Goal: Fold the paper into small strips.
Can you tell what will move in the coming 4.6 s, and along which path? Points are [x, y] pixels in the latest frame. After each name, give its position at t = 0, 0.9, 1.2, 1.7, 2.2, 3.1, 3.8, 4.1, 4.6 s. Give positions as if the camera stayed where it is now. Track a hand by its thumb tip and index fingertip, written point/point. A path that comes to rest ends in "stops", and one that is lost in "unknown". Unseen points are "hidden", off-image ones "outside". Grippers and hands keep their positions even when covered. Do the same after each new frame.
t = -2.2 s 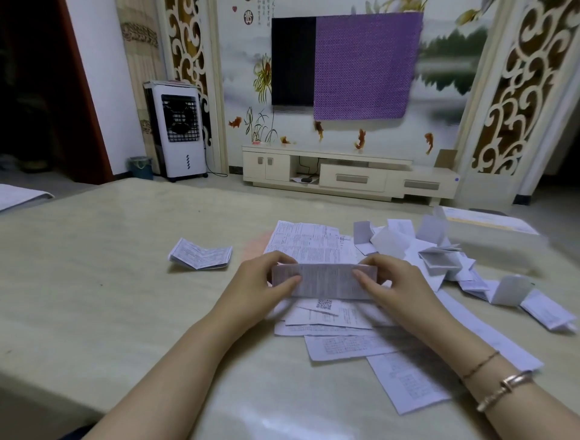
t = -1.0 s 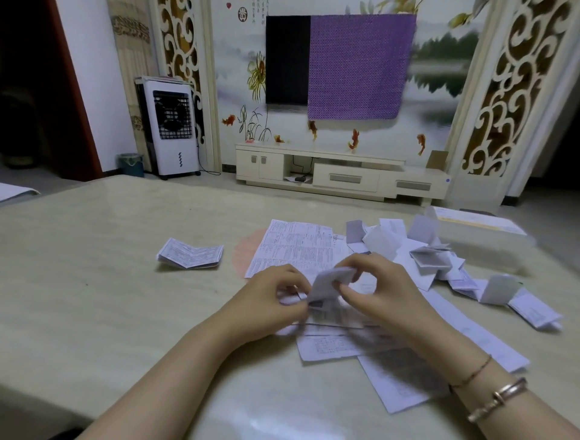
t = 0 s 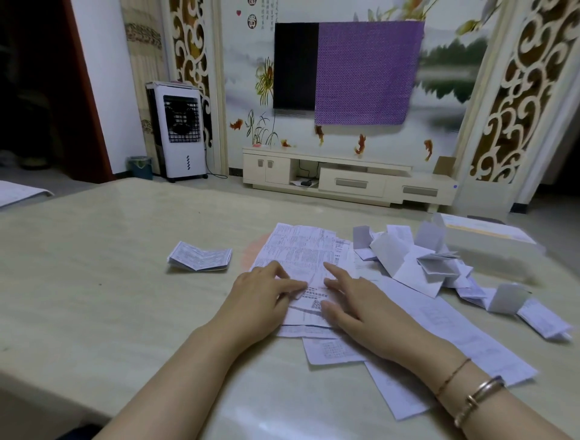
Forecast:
printed leaflet with QR code: [304, 294] [235, 253] [220, 282] stops
densely printed leaflet: [299, 254] [308, 272] [316, 277] [321, 280] [326, 267] [328, 288] [322, 295] [322, 294] [323, 278]
left hand: [290, 287]/[310, 276] [245, 274]/[258, 248] [278, 301]/[300, 276] [282, 288]/[297, 277] [289, 274]/[300, 272] [312, 294]/[304, 294] [311, 303]/[301, 286] [295, 275]/[279, 258] [307, 279]/[307, 280]
right hand: [321, 299]/[322, 260] [343, 307]/[338, 302] [340, 318]/[337, 296] [362, 284]/[356, 284] [364, 277]/[369, 275] [354, 304]/[345, 283] [342, 312]/[335, 287] [350, 302]/[338, 296] [333, 288]/[328, 280]

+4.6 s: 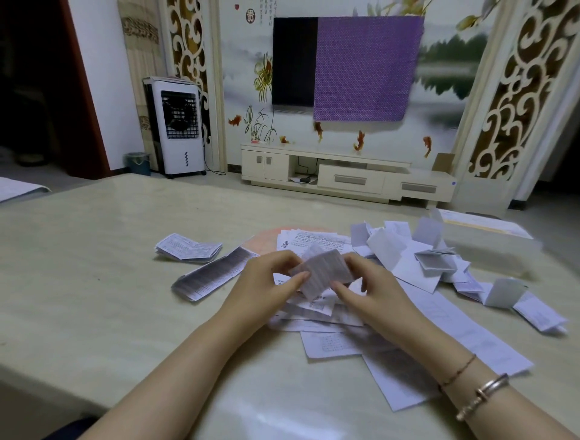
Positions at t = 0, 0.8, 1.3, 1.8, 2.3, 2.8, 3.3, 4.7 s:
printed leaflet with QR code: [212, 275] [173, 260] [182, 262] stops
densely printed leaflet: [321, 271] [249, 256] [223, 273] stops
leaflet with bold Chinese text: [315, 240] [309, 272] [324, 274] [323, 263] [322, 283] [325, 282] [316, 283] [323, 289]
left hand: [306, 274]/[305, 274] [235, 253]/[230, 239] [281, 242]/[295, 247] [297, 276]/[302, 261] [309, 294]/[304, 281] [305, 275]/[292, 287] [298, 274]/[286, 256] [304, 279]/[296, 255]
right hand: [331, 282]/[327, 274] [327, 319]/[325, 294] [360, 277]/[358, 292] [348, 274]/[355, 253] [335, 294]/[333, 279] [346, 281]/[351, 294] [343, 276]/[359, 283] [346, 279]/[347, 268]

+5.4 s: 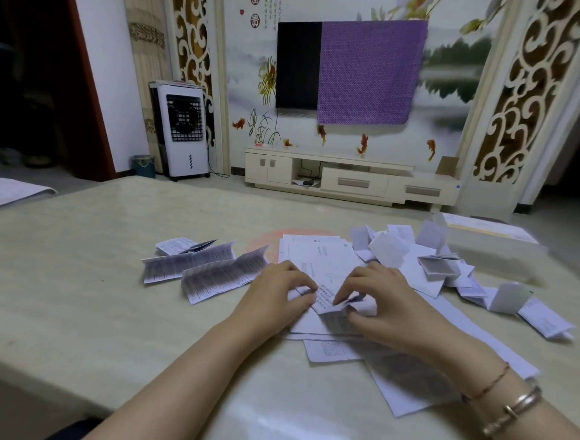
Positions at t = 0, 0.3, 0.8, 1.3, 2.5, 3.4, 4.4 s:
leaflet with bold Chinese text: [328, 300] [317, 296] [324, 293] [256, 272] [216, 301] stops
white folding card: [321, 259] [321, 259] [321, 259] [324, 281] [351, 296] [335, 259] [327, 211]
white printed folding card: hidden hidden hidden hidden [321, 253] [321, 253] [315, 265]
left hand: [316, 293]/[319, 288] [302, 287]/[312, 276] [323, 297]/[338, 286] [266, 280]/[272, 282] [332, 304]/[337, 285] [319, 276]/[315, 237] [302, 257]/[300, 248]
right hand: [347, 309]/[335, 307] [321, 295]/[332, 280] [335, 290]/[340, 281] [332, 323]/[332, 290] [362, 301]/[376, 282] [371, 255]/[375, 260] [347, 223]/[342, 218]

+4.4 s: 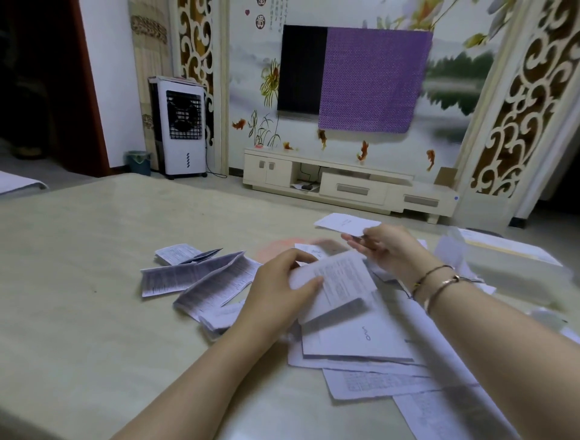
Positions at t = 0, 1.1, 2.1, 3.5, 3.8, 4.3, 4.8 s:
white folding card: [347, 224] [316, 241] stops
white printed folding card: [333, 283] [332, 279] [339, 245] hidden [334, 245] stops
white vivo card: [355, 331] [355, 331] [355, 331] [352, 283] [343, 273] [368, 223] [341, 252]
left hand: [320, 274]/[319, 264] [331, 293]/[313, 260] [343, 322]/[317, 278] [312, 266]/[314, 265] [325, 276]/[335, 273] [312, 259]/[309, 242] [354, 341]/[335, 300]
right hand: [364, 237]/[358, 231] [353, 277]/[346, 273] [364, 251]/[353, 244] [400, 281]/[390, 235] [367, 267]/[370, 254] [388, 211]/[389, 185] [346, 254]/[327, 251]

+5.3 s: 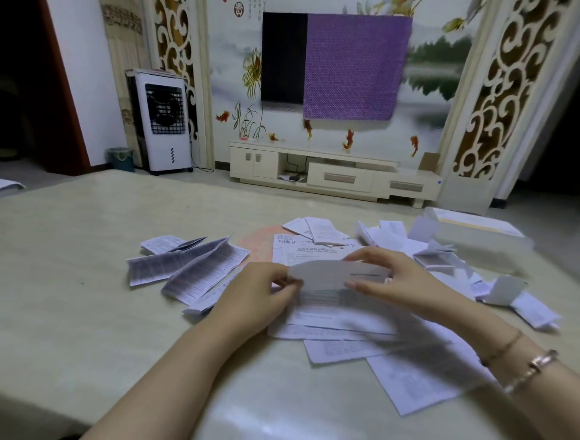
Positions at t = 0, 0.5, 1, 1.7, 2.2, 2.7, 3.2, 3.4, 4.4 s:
small white printed sheet: [337, 283] [329, 263] [333, 297] [340, 288] [341, 295] [346, 289] [329, 301] [306, 294] [240, 285]
white sheet with text columns: [331, 253] [331, 253] [331, 253] [331, 253] [331, 253] [331, 253] [331, 253] [331, 253] [342, 308]
left hand: [298, 281]/[298, 295] [290, 262]/[295, 266] [298, 294]/[303, 256] [308, 282]/[310, 274] [320, 302]/[319, 294] [298, 300]/[328, 304] [333, 304]/[335, 293] [321, 303]/[301, 292] [314, 261]/[321, 298]
right hand: [344, 284]/[342, 269] [355, 270]/[350, 280] [353, 290]/[370, 283] [356, 279]/[357, 279] [346, 311]/[339, 282] [351, 282]/[346, 261] [329, 301]/[337, 270] [337, 330]/[335, 282] [373, 239]/[339, 277]

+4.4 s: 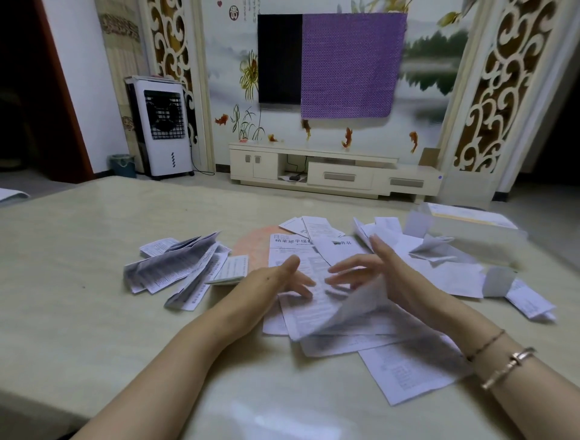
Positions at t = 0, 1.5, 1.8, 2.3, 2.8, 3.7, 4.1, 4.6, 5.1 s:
white sheet with text columns: [335, 304] [329, 295] [333, 298] [324, 291] [326, 291] [294, 293] [260, 276] hidden hidden
large white printed sheet: [285, 254] [285, 254] [285, 254] [285, 254] [285, 254] [324, 285] [339, 279] [374, 220] [392, 370]
left hand: [304, 258]/[314, 295] [326, 331]/[319, 299] [319, 312]/[315, 303] [297, 295]/[301, 264] [317, 309]/[314, 299] [299, 299]/[299, 284] [250, 278]/[255, 277] [306, 274]/[255, 203] [310, 331]/[304, 344]
right hand: [362, 235]/[331, 273] [353, 295]/[363, 269] [355, 316]/[342, 292] [349, 295]/[354, 272] [359, 288]/[349, 276] [343, 329]/[335, 295] [370, 269]/[352, 247] [416, 184]/[411, 188] [438, 361]/[420, 335]

